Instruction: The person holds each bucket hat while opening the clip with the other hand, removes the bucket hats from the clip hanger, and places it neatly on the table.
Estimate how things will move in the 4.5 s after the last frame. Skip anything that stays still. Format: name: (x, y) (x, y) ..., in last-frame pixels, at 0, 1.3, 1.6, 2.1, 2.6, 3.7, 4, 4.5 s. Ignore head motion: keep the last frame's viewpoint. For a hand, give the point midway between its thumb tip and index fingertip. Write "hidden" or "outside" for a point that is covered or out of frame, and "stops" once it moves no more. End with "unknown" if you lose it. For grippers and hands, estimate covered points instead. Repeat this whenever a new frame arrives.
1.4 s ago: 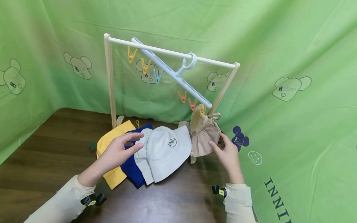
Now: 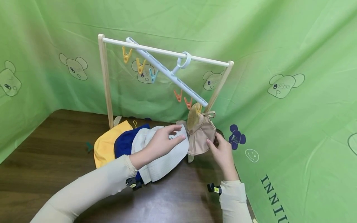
left hand: (193, 131) (212, 109) (213, 108) (216, 110) stops

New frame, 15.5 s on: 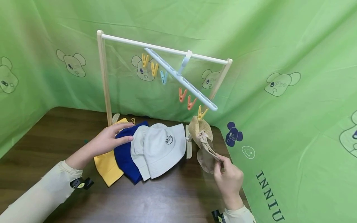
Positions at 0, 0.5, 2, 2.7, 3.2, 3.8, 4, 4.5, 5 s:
beige bucket hat with woven crown and ribbon: (204, 144) (200, 144) (184, 150) (184, 151) (185, 153) (184, 154) stops
left hand: (143, 131) (139, 132) (134, 136) (134, 140) (135, 143) (133, 145) (133, 146) (132, 149) (133, 150)
right hand: (229, 158) (218, 160) (201, 172) (200, 173) (198, 176) (196, 183) (194, 185) stops

